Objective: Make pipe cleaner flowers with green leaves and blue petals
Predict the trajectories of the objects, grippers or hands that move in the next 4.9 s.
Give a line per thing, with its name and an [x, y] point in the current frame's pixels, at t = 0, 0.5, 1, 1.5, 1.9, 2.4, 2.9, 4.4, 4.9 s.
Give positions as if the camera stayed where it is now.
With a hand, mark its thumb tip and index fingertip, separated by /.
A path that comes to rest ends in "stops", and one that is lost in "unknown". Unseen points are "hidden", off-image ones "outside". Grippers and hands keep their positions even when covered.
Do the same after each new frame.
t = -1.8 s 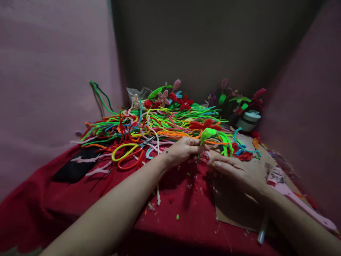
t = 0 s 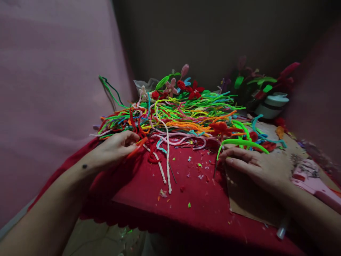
scissors with red and yellow handles: [136, 147] [185, 185] [208, 194] [211, 186] [211, 183] [210, 180] [181, 162] [151, 147] [151, 147]
yellow and white tape roll: hidden hidden [228, 159] [232, 159] [232, 159] [235, 159] [241, 158] [249, 167] [241, 171]
left hand: [142, 147]/[140, 144] [189, 201]/[194, 203] [214, 213]/[217, 222] [219, 204]/[223, 216] [221, 198]/[220, 200] [221, 191]/[217, 189] [183, 171]/[183, 169] [233, 163]/[232, 167] [220, 149]/[213, 155]
right hand: [226, 158]/[222, 161] [228, 157]/[224, 151] [228, 157]/[223, 148] [231, 154]/[227, 149] [230, 154]/[226, 159] [232, 154]/[228, 159] [235, 152]/[231, 155] [239, 165]/[233, 162] [235, 171]/[227, 168]

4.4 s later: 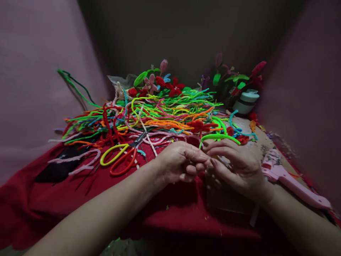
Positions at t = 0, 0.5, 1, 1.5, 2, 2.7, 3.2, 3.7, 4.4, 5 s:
red pipe cleaner flower with green leaf: [202, 135] [202, 136] [202, 128] [196, 117] [196, 116] [194, 122] [197, 130] [200, 134] [205, 123] [213, 123]
yellow and white tape roll: [222, 164] [217, 168] [218, 167] [216, 170] stops
left hand: [207, 161]/[206, 165] [198, 147]/[191, 153] [206, 144]/[197, 149] [207, 135]/[197, 139] [205, 136]/[196, 142] [206, 138]/[194, 147] [206, 148]/[195, 154] [209, 152]/[196, 153] [211, 148]/[201, 154] [212, 147]/[211, 150]
right hand: [213, 162]/[207, 160] [211, 168]/[205, 166] [210, 174]/[208, 163] [210, 159]/[204, 154] [203, 149]/[201, 144] [203, 151]/[200, 148] [209, 160]/[197, 159] [210, 167]/[198, 164] [202, 159]/[203, 163] [204, 158]/[199, 155]

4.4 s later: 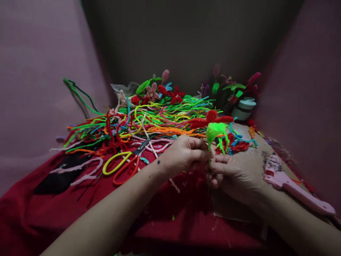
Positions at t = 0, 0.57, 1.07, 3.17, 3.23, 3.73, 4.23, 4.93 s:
red pipe cleaner flower with green leaf: [211, 132] [217, 132] [217, 133] [235, 115] stops
short light blue pipe cleaner: [231, 128] hidden hidden hidden hidden [249, 91] [198, 71] [201, 99]
left hand: [217, 156]/[208, 162] [218, 155]/[217, 158] [215, 146]/[211, 143] [204, 161]/[208, 162] [204, 161]/[208, 162] [204, 161]/[208, 162] [203, 161]/[210, 163] [207, 166]/[212, 167]
right hand: [209, 167]/[209, 170] [210, 165]/[205, 162] [211, 165]/[212, 171] [237, 124]/[237, 123] [238, 122]/[238, 121] [260, 100]/[258, 93] [204, 85]/[205, 84] [205, 93]/[204, 99]

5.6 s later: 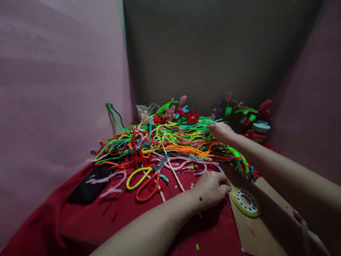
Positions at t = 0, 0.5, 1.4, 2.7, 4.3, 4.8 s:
left hand: [228, 189]/[233, 190] [229, 189]/[233, 191] [230, 189]/[233, 193] [188, 170]/[187, 172] [222, 168]/[229, 175] [216, 163]/[221, 172]
right hand: [209, 132]/[207, 131] [221, 125]/[219, 125] [260, 145]/[254, 143] [230, 175]/[228, 180] unknown

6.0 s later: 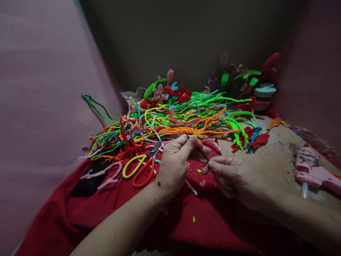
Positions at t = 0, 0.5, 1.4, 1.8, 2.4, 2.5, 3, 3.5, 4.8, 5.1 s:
thin dark green stem wire: [198, 149] [193, 139] [165, 129] [175, 133] [191, 138] [192, 139] [194, 139] [198, 138] [208, 144] [208, 145]
small yellow flower stamen bunch: hidden hidden hidden [194, 133] [209, 137] [210, 137] [213, 136] [216, 134] [220, 135] [219, 135]
left hand: [198, 137]/[204, 148] [193, 130]/[198, 137] [173, 129]/[170, 134] [189, 142]/[185, 146] [204, 148]/[201, 153] [204, 149]/[202, 155] [202, 152]/[203, 154] [203, 144]/[202, 152] [207, 152]/[210, 151] [206, 152]/[209, 156]
right hand: [208, 162]/[207, 174] [205, 156]/[205, 170] [189, 146]/[187, 147] [200, 139]/[195, 138] [207, 143]/[207, 142] [207, 144]/[208, 143] [206, 147]/[205, 144] [208, 146]/[210, 147] [210, 147]/[212, 144] [209, 148]/[213, 145]

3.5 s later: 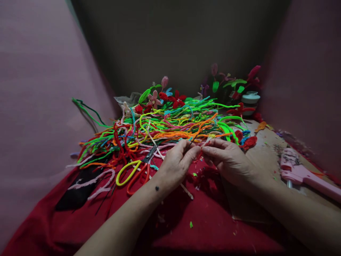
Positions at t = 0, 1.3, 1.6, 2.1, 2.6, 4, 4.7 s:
yellow and white tape roll: [236, 178] [236, 178] [236, 178] [236, 178] [236, 178] [236, 178] [235, 164]
thin dark green stem wire: [193, 142] [203, 147] [202, 148] [199, 145] [200, 148] [197, 146] [190, 148]
small yellow flower stamen bunch: [210, 138] [213, 138] [212, 139] [210, 140] [211, 140] [202, 140] [195, 138]
left hand: [197, 148]/[197, 155] [202, 155]/[205, 155] [201, 156]/[204, 159] [194, 155]/[199, 155] [199, 155]/[202, 159] [195, 150]/[197, 156] [198, 149]/[196, 155]
right hand: [203, 149]/[204, 150] [204, 151]/[206, 147] [204, 151]/[208, 148] [206, 146]/[202, 147] [206, 147]/[200, 143] [207, 150]/[206, 156] [233, 173]/[222, 149]

